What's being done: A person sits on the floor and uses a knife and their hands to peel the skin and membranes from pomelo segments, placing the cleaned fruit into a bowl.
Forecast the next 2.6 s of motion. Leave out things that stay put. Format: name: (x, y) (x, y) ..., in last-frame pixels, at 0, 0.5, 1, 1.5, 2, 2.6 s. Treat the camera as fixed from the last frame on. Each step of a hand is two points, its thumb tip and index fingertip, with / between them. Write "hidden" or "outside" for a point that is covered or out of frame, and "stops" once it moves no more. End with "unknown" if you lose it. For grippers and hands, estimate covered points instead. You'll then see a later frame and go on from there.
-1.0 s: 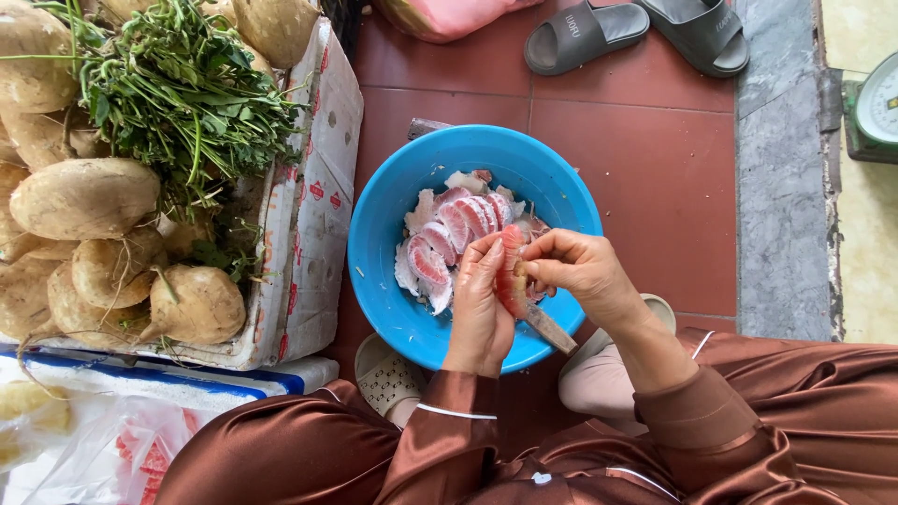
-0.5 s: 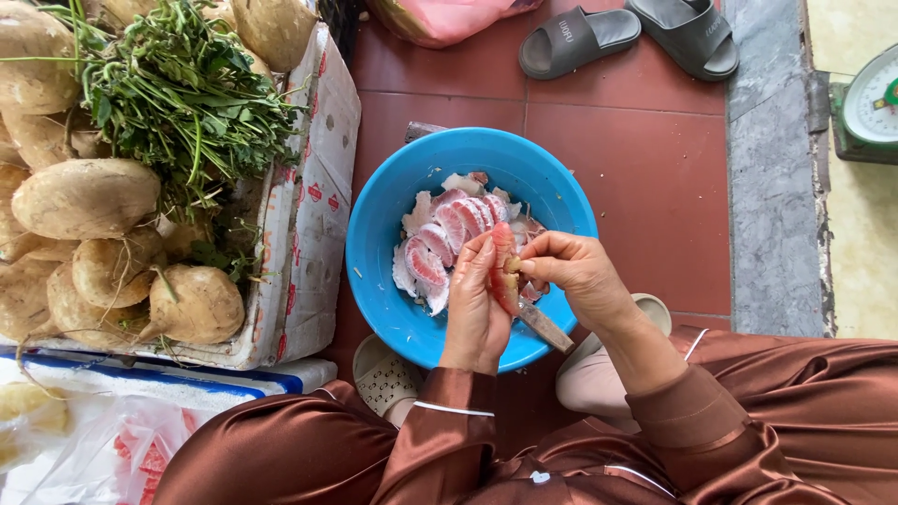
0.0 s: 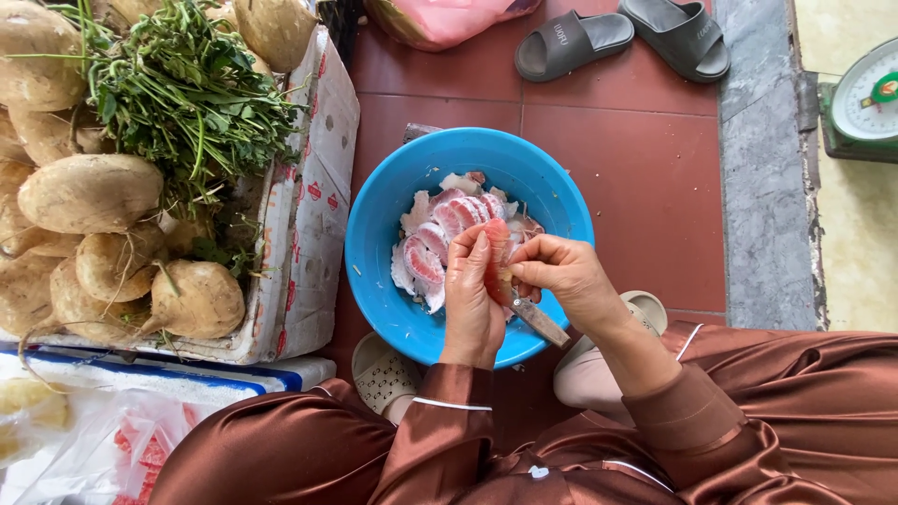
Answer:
pink pomelo segment: (497, 262) (493, 259) (483, 258) (485, 259) (485, 259) (470, 260)
left hand: (483, 239)/(481, 231) (474, 238)/(472, 230) (462, 237)/(461, 230) (462, 236)/(462, 227) (461, 237)/(465, 226) (448, 231)/(469, 234)
right hand: (516, 270)/(514, 263) (505, 278)/(507, 264) (511, 272)/(507, 269) (502, 284)/(500, 276) (510, 282)/(505, 277) (548, 270)/(532, 238)

